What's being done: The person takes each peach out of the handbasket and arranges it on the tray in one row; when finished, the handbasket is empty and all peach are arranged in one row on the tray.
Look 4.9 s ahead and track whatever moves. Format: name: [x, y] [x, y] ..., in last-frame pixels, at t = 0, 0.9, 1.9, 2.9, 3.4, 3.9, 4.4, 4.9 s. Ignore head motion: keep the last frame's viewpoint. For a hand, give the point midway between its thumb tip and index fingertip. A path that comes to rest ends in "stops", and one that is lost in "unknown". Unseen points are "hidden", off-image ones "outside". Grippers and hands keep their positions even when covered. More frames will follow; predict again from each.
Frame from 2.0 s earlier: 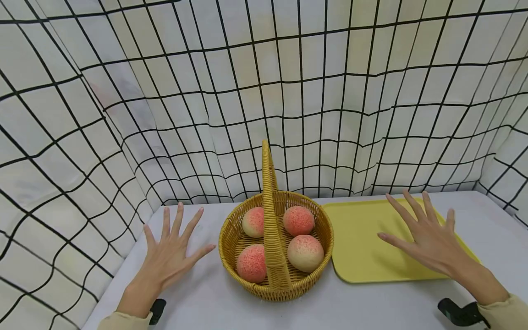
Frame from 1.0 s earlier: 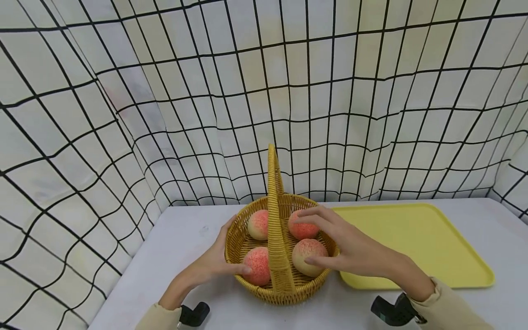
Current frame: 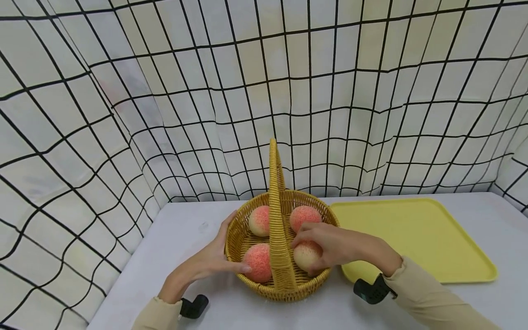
pale cream and pink peach: [309, 256] [318, 226] [356, 229] stops
round red peach: [305, 220] [305, 220] [305, 220] [305, 220] [305, 220] [305, 220] [303, 225] [299, 241]
right hand: [288, 260] [297, 229] [335, 229] [335, 225] [317, 207] [285, 219] [284, 230] [281, 246]

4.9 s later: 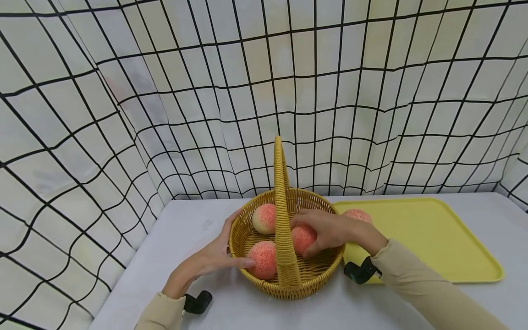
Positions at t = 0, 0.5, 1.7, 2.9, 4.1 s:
round red peach: [304, 239] [314, 226] [395, 225] stops
right hand: [285, 244] [294, 231] [373, 226] [373, 225] [256, 257]

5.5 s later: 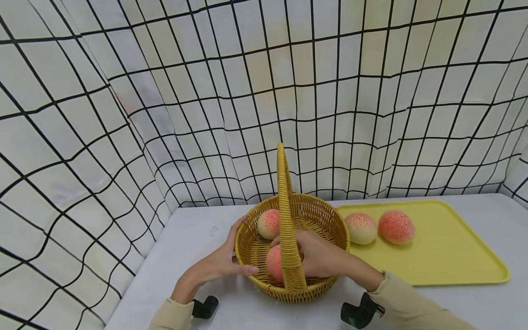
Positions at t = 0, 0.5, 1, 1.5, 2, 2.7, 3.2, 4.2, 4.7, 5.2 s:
large red-pink peach: [280, 262] [371, 222] [447, 219] [434, 228] stops
right hand: [266, 260] [355, 221] [426, 215] [421, 219] [415, 223] [413, 229] [407, 225] [282, 200] [255, 215] [254, 225]

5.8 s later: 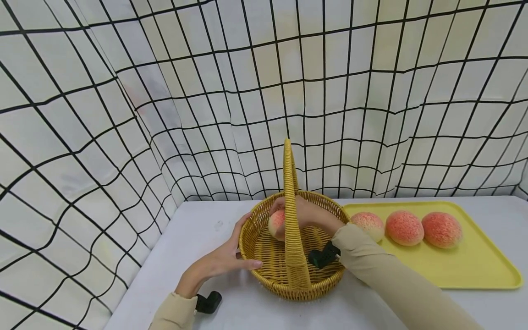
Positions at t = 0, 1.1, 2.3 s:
half cream, half red peach: [280, 225] [430, 203] [481, 234]
right hand: [265, 223] [407, 197] [456, 228]

